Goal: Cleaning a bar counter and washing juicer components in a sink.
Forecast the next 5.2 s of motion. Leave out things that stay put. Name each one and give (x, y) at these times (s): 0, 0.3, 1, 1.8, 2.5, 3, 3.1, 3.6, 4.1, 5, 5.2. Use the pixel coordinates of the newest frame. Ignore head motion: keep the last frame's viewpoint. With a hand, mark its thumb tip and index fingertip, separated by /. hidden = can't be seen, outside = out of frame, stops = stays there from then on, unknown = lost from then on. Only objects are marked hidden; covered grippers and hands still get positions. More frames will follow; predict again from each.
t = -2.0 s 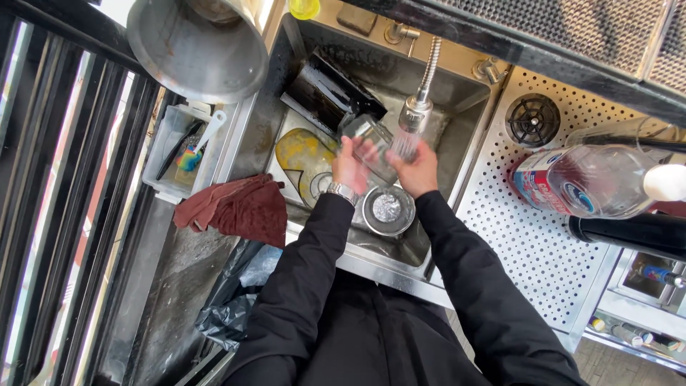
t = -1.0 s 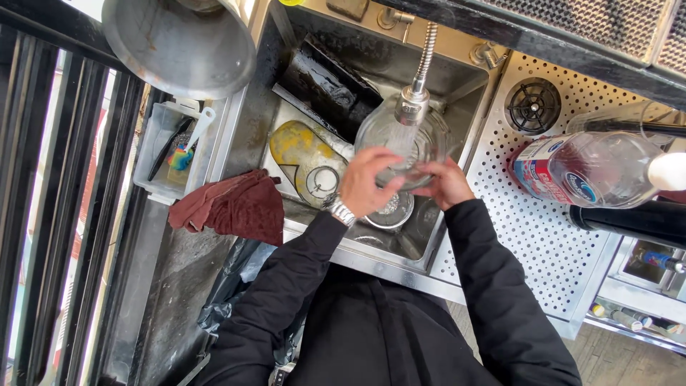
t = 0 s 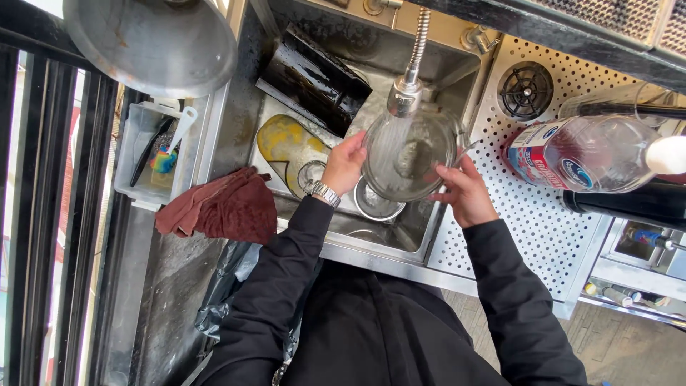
clear plastic juicer bowl with spout: (413, 153) (377, 177) (381, 145) (382, 132) (396, 139) (461, 168) (471, 172) (561, 206) outside outside outside
black cylindrical juicer pusher: (628, 205) (628, 205) (628, 205) (628, 205) (628, 205) (628, 205) (628, 205) (628, 205) (629, 209) (632, 216) (566, 252)
left hand: (364, 150)/(364, 131) (336, 174)/(334, 155) (349, 128)/(374, 130) (341, 139)/(360, 135) (414, 172)/(410, 159) (384, 136)/(392, 136) (384, 135)/(389, 147) (390, 146)/(392, 146) (397, 145)/(400, 143) (386, 169)/(383, 163) (383, 172)/(384, 166)
right hand: (444, 171)/(445, 147) (418, 188)/(404, 179) (379, 179)/(402, 134) (395, 174)/(385, 146) (423, 160)/(425, 146) (486, 207)/(504, 166) (469, 224)/(507, 173) (561, 295)/(640, 248) outside (608, 225)/(639, 217) (550, 275)/(580, 262)

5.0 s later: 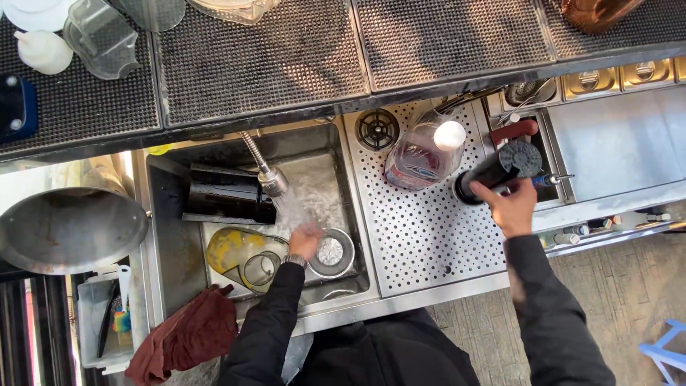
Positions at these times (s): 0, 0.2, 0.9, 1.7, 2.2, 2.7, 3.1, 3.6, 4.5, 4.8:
black cylindrical juicer pusher: (498, 172) (472, 222) (306, 216) (452, 11) (196, 0) (195, 75) (195, 75) (195, 75) hidden hidden
black juicer pulp container: (229, 195) (229, 195) (229, 195) (232, 198) (240, 197) (287, 221) (303, 235) (291, 222) (280, 236) (288, 226)
left hand: (320, 228)/(317, 224) (317, 232)/(319, 226) (283, 196)/(272, 185) (211, 208)/(177, 227) (218, 206)/(192, 214) (275, 233)/(245, 223) (266, 225)/(266, 224) (305, 233)/(308, 234) (255, 262)/(265, 258) (264, 261)/(269, 249)
right hand: (474, 189)/(493, 172) (458, 248)/(475, 227) (295, 232)/(301, 202) (384, 86)/(404, 40) (183, 68)/outside (304, 166)/(308, 144) (314, 241)/(323, 204) (305, 273)/(313, 216) (321, 220)/(312, 244) (319, 232)/(318, 232)

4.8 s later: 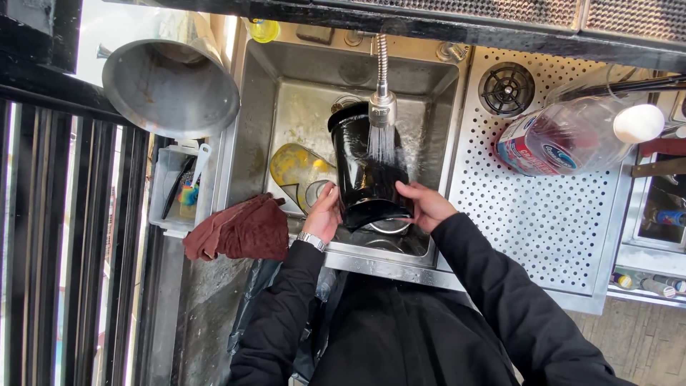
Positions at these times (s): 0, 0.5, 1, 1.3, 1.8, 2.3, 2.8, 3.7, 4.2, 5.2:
black juicer pulp container: (369, 164) (371, 154) (360, 142) (377, 173) (380, 189) (403, 188) (406, 123) (373, 147) (373, 160) (388, 181)
left hand: (332, 190)/(338, 180) (363, 183)/(369, 186) (357, 147)/(374, 161) (386, 203)/(356, 203) (347, 177)/(350, 169) (373, 169)/(375, 168) (371, 138)/(361, 120) (347, 161)/(339, 150) (333, 153)/(338, 154) (346, 136)/(351, 141)
right hand: (402, 182)/(397, 181) (390, 174)/(394, 161) (381, 175)/(382, 146) (402, 169)/(396, 172) (388, 221)/(403, 199) (400, 223)/(407, 206) (410, 169)/(433, 126) (392, 185)/(398, 149) (402, 182)/(402, 160) (380, 161)/(410, 133)

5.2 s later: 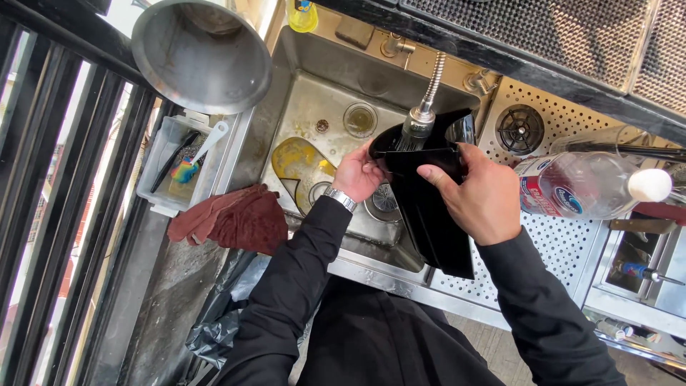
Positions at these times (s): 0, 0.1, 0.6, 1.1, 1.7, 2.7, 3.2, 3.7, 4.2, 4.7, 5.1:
black juicer pulp container: (427, 193) (432, 194) (451, 213) (453, 210) (388, 162) (387, 146) (415, 146) (393, 154) (407, 156) (384, 164) (383, 170)
left hand: (367, 141)/(373, 147) (372, 150)/(377, 156) (380, 189)/(380, 196) (378, 180)/(378, 187) (362, 142)/(361, 147) (367, 171)/(359, 158) (390, 177)/(389, 176) (379, 181)/(380, 183) (383, 184)/(372, 159) (400, 173)/(396, 173) (408, 148)/(407, 144)
right hand: (422, 172)/(453, 150) (426, 173)/(453, 154) (413, 165)/(444, 161) (410, 165)/(444, 155) (423, 184)/(421, 163) (430, 158)/(423, 141) (428, 177)/(448, 139) (423, 170)/(428, 143) (437, 155)/(443, 138) (411, 182)/(421, 178) (411, 189)/(419, 187)

